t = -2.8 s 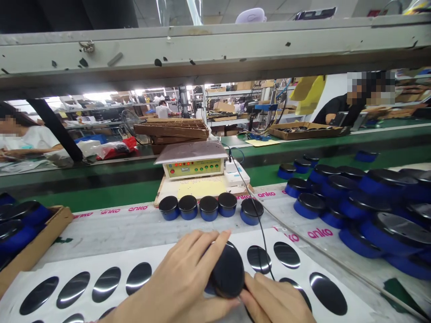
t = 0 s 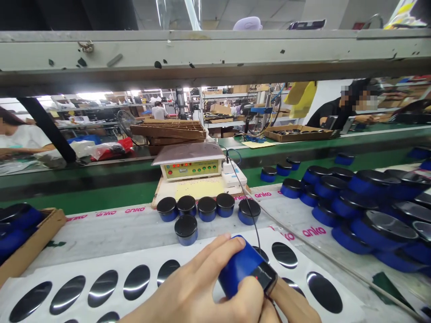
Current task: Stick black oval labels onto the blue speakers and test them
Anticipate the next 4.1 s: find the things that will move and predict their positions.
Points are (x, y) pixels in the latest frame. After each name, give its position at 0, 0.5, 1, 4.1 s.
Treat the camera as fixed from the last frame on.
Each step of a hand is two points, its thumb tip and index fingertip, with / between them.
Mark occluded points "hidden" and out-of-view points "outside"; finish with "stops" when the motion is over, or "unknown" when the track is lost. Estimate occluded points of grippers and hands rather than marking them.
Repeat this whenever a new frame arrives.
blue speaker with black top: (246, 271) (243, 271) (221, 227) (213, 229)
left hand: (239, 284)/(254, 293) (243, 281)/(250, 240) (219, 236)/(222, 215) (161, 211)/(160, 191)

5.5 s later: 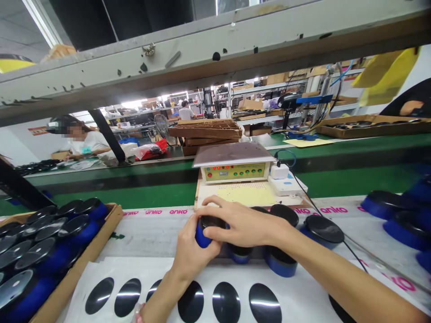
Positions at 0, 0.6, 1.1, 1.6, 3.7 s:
blue speaker with black top: (239, 251) (239, 251) (240, 246) (241, 248) (256, 236)
blue speaker with black top: (209, 231) (177, 225) stops
blue speaker with black top: hidden (233, 215) (229, 215) (225, 217) (190, 220)
left hand: (216, 236)/(212, 218) (211, 228)/(205, 209) (244, 265)/(237, 235) (228, 236)/(204, 206) (264, 249)/(253, 210)
right hand: (209, 232)/(195, 215) (230, 220)/(225, 210) (249, 219)/(223, 200) (228, 222)/(213, 211) unknown

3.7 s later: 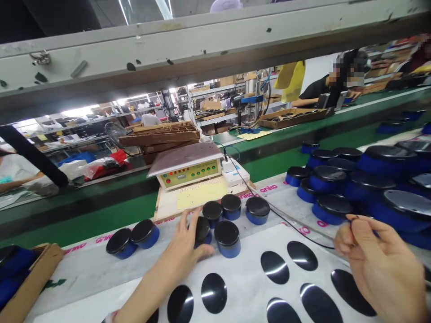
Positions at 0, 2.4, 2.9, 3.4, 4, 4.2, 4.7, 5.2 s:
left hand: (211, 241)/(201, 207) (189, 299)/(225, 293) outside/(207, 293) outside/(190, 308) outside outside outside/(233, 305) outside/(237, 306)

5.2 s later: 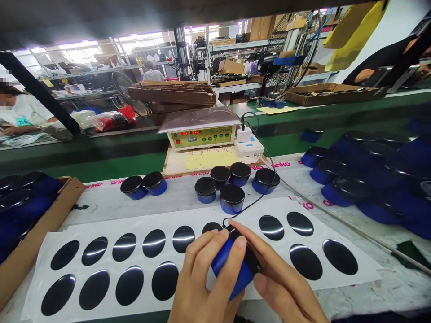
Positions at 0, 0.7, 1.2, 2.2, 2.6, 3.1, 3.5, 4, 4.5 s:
blue speaker with black top: (205, 189) (205, 189) (205, 189) (210, 193) (209, 192) (209, 192) (209, 192) (211, 194) (227, 197)
blue speaker with black top: (232, 198) (232, 198) (232, 198) (243, 191) (236, 206) (238, 219) (134, 203) stops
blue speaker with black top: (234, 262) (220, 269) (185, 269) (183, 183) stops
black charging cable: (263, 195) (273, 198) (257, 197) (249, 151) (250, 155) (249, 158) (247, 166) (252, 187) (253, 157)
left hand: (226, 261)/(243, 242) (229, 271)/(212, 232) (189, 240)/(179, 212) (221, 204)/(215, 179) (242, 225)/(237, 181) (238, 241)/(236, 199) (146, 207)/(133, 190) (216, 206)/(210, 187) (252, 220)/(237, 168)
right hand: (253, 270)/(240, 228) (256, 288)/(241, 236) (258, 268)/(261, 282) (239, 196)/(244, 186) (241, 208)/(237, 188) (237, 210)/(237, 204) (248, 183)/(253, 183) (257, 183)/(273, 181) (267, 188)/(267, 172)

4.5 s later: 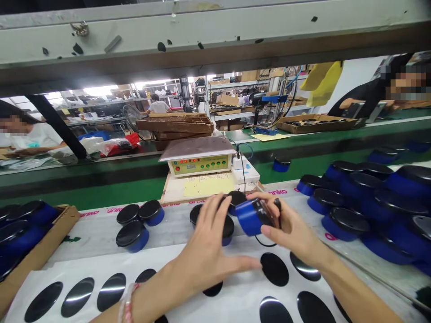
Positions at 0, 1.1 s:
blue speaker with black top: (255, 216) (156, 228)
left hand: (249, 258)/(231, 200) (161, 232)/(157, 215)

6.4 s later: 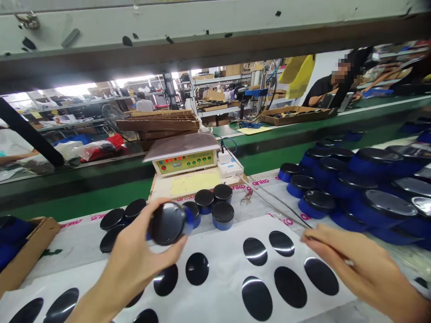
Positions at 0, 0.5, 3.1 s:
blue speaker with black top: (170, 224) (255, 190) (237, 205)
black charging cable: (276, 199) (288, 211) (256, 212)
left hand: (198, 244)/(191, 208) (288, 199)/(277, 179) (215, 265)/(217, 222)
right hand: (302, 257)/(295, 259) (296, 245)/(285, 243) (267, 277)/(264, 285)

